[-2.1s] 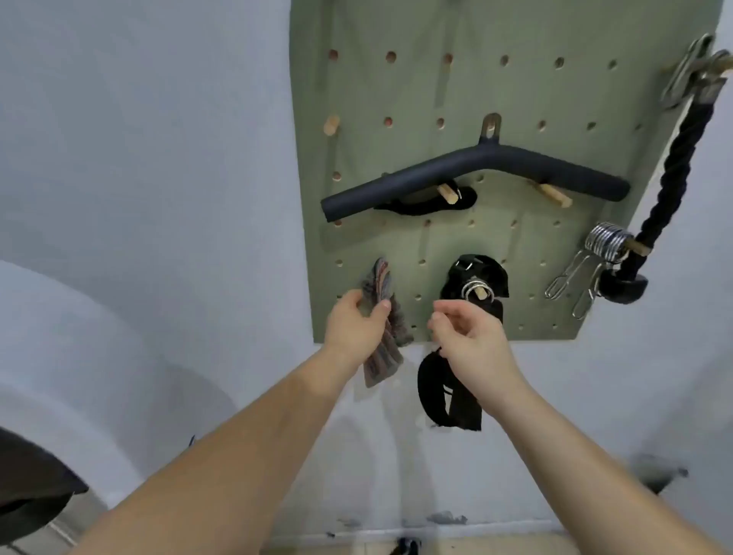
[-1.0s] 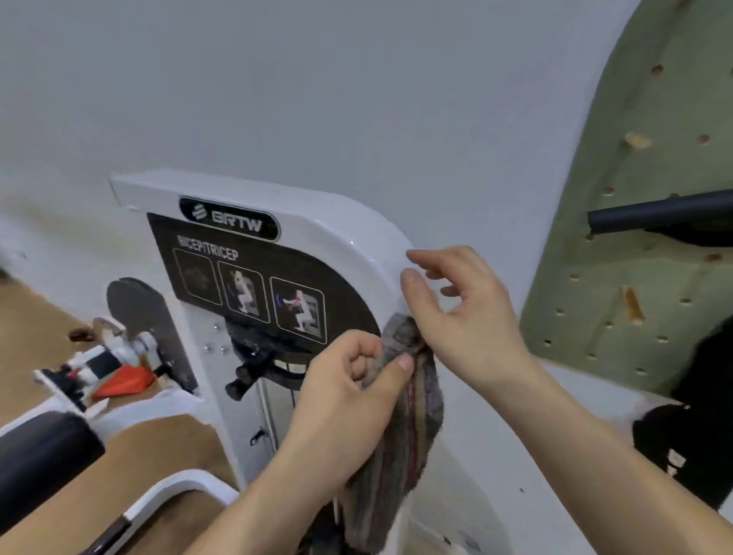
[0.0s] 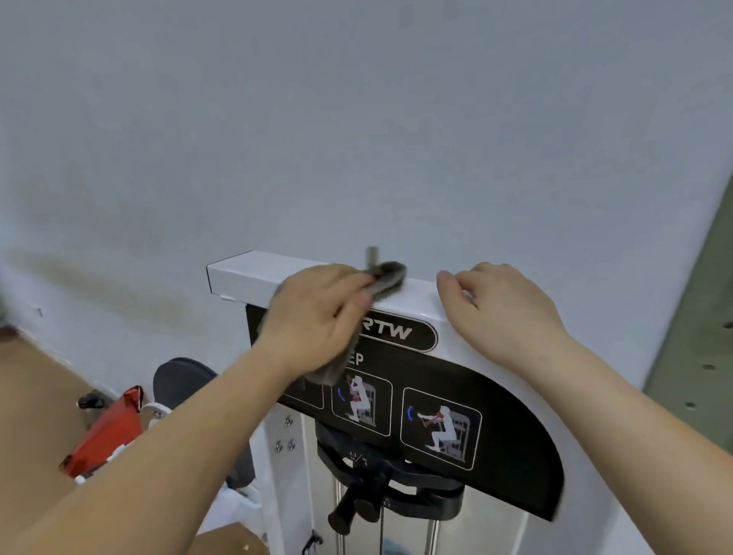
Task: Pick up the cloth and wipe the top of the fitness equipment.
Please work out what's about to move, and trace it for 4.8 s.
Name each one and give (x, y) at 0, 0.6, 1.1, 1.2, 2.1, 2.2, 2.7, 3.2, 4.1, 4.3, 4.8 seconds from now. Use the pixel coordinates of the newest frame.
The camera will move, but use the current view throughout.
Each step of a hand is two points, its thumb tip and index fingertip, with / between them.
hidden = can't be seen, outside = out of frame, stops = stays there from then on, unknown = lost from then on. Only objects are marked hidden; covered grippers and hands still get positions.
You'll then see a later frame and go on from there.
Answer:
gray striped cloth: (364, 303) (274, 276) (247, 272) (247, 273) (247, 280) (256, 281) (346, 301) (439, 327) (281, 303) (251, 287) (226, 277)
left hand: (360, 286)/(368, 276) (300, 258)/(318, 252) (275, 272)/(291, 266) (252, 271)/(270, 260) (238, 266)/(256, 253) (270, 267)/(282, 264) (372, 290)/(379, 288) (508, 335)/(500, 313) (271, 276)/(280, 262) (238, 271)/(248, 255) (214, 271)/(220, 245)
right hand: (448, 274)/(463, 315) (343, 254)/(357, 278) (298, 256)/(313, 282) (293, 256)/(312, 290) (359, 271)/(377, 290) (378, 272)/(389, 302) (466, 297)/(458, 309) (572, 321)/(551, 293) (305, 264)/(309, 269) (272, 265)/(286, 283) (238, 265)/(260, 266)

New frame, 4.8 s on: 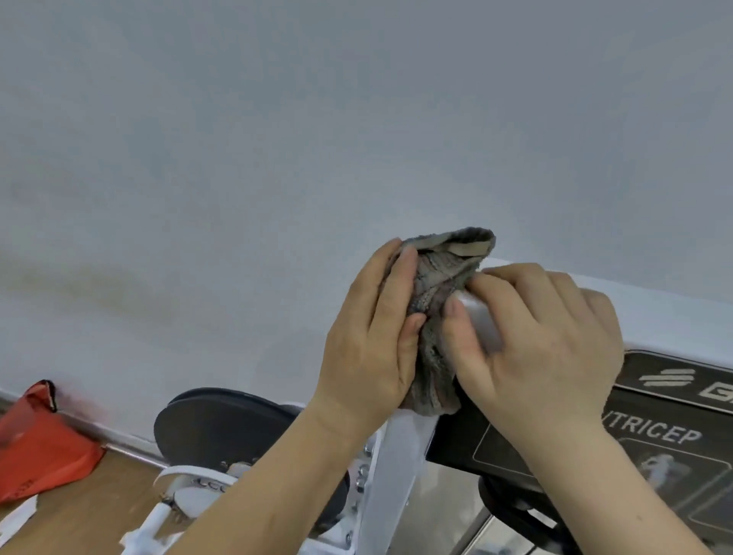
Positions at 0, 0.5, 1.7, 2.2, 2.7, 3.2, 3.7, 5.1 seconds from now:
gray striped cloth: (435, 309) (395, 332) (410, 442) (409, 454) (402, 488) (386, 480) (375, 491) (371, 512)
left hand: (408, 297)/(400, 244) (391, 330)/(372, 273) (397, 395)/(395, 343) (399, 417)/(386, 363) (394, 465)/(377, 409) (377, 475)/(375, 434) (373, 498)/(362, 451) (376, 517)/(356, 482)
right hand: (465, 290)/(482, 285) (437, 349)/(467, 309) (443, 381)/(476, 339) (431, 385)/(476, 337) (422, 413)/(458, 370) (413, 427)/(446, 388) (391, 481)/(410, 435) (394, 518)/(394, 473)

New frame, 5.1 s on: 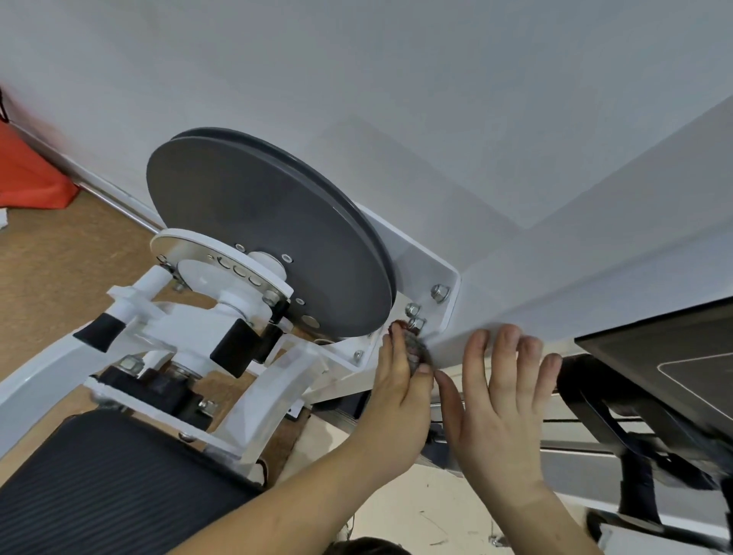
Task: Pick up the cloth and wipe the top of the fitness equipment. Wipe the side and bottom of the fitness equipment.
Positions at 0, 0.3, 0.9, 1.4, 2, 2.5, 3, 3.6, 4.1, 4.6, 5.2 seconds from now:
gray striped cloth: (415, 351) (413, 361) (408, 364) (410, 361) (402, 358) (389, 356) (352, 371) (304, 350) (267, 351) (244, 383) (232, 409)
left hand: (422, 359)/(399, 317) (411, 372)/(406, 321) (403, 370)/(397, 316) (415, 382)/(395, 325) (418, 375)/(399, 316) (394, 378)/(382, 334) (353, 395)/(355, 373) (278, 436)/(279, 441) (221, 498)/(189, 431) (203, 499)/(139, 442) (205, 503)/(145, 438)
right hand: (448, 369)/(481, 330) (447, 355)/(477, 328) (443, 395)/(451, 349) (448, 365)/(452, 327) (447, 364)/(450, 326) (442, 366)/(450, 325) (353, 366)/(336, 363) (314, 357)/(311, 344) (284, 352)/(277, 349) (263, 392)/(256, 372) (252, 413)/(236, 390)

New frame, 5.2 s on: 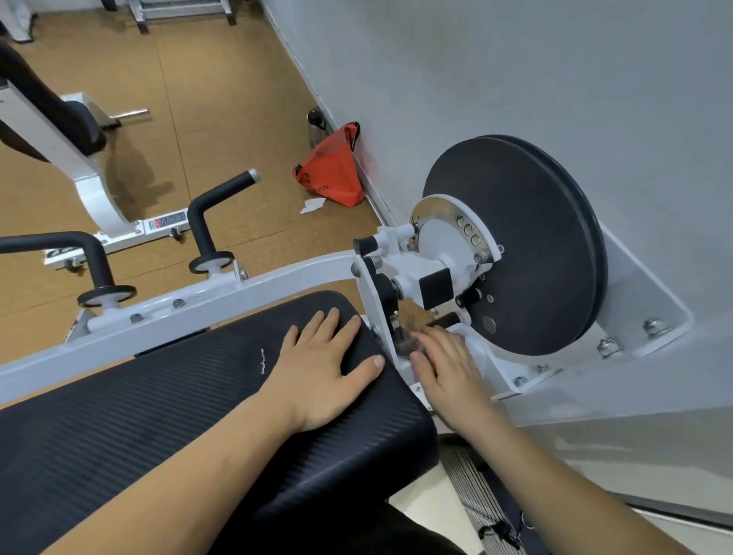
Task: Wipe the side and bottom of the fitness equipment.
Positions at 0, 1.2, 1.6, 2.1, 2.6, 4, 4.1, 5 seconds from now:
gray striped cloth: (405, 341) (424, 350) (403, 352) (407, 357) (447, 348) (391, 254) (396, 258) (434, 211)
left hand: (378, 358)/(359, 313) (380, 358)/(360, 315) (380, 358)/(360, 314) (378, 357)/(360, 314) (380, 357)/(359, 315) (347, 305)/(350, 291) (349, 304)/(352, 288) (347, 301)/(353, 285)
right hand: (418, 349)/(413, 333) (445, 374)/(439, 335) (403, 365)/(394, 344) (430, 386)/(416, 346) (464, 341)/(456, 331) (391, 258)/(397, 261) (395, 276)/(405, 276) (434, 252)/(416, 217)

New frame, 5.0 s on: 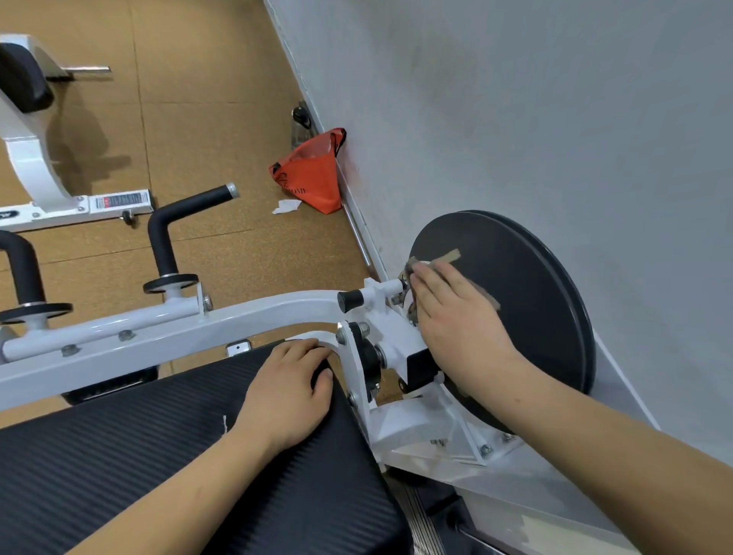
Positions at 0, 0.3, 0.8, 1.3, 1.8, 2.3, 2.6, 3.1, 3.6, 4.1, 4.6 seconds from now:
gray striped cloth: (429, 280) (416, 282) (407, 287) (419, 295) (425, 281) (433, 292) (424, 280) (431, 300) (398, 294) (385, 292) (385, 295)
left hand: (326, 364)/(333, 342) (329, 365)/(330, 343) (330, 363)/(330, 344) (432, 334)/(440, 293) (460, 288)/(425, 257) (463, 312)/(443, 273) (454, 296)/(437, 260) (456, 321)/(471, 317) (384, 298)/(394, 296) (378, 302)/(391, 272) (382, 298)/(390, 275)
right hand: (424, 325)/(410, 282) (427, 332)/(409, 294) (391, 316)/(408, 294) (452, 295)/(425, 267) (482, 260)/(528, 217) (466, 277)/(525, 228) (467, 275)/(526, 228) (467, 276)/(526, 233) (444, 275)/(445, 245) (438, 277)/(432, 260) (436, 274)/(432, 259)

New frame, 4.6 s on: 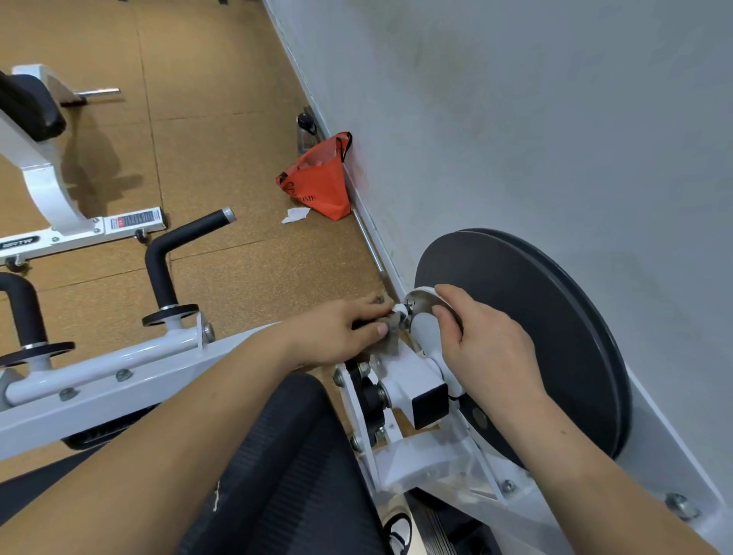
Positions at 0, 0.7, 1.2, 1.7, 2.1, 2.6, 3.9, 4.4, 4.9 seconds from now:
gray striped cloth: (387, 326) (315, 359) (346, 396) (366, 412) (338, 413) (389, 504) outside outside outside
left hand: (383, 332)/(393, 303) (308, 373)/(323, 353) (349, 413)/(341, 374) (358, 407)/(361, 386) (323, 415)/(331, 392) (391, 494)/(411, 484) outside/(721, 548) outside/(621, 525) (548, 549)/(548, 511)
right hand: (442, 307)/(436, 288) (393, 366)/(390, 360) (377, 369)/(394, 392) (393, 381)/(388, 388) (392, 380)/(387, 396) (454, 444)/(437, 443) outside outside outside

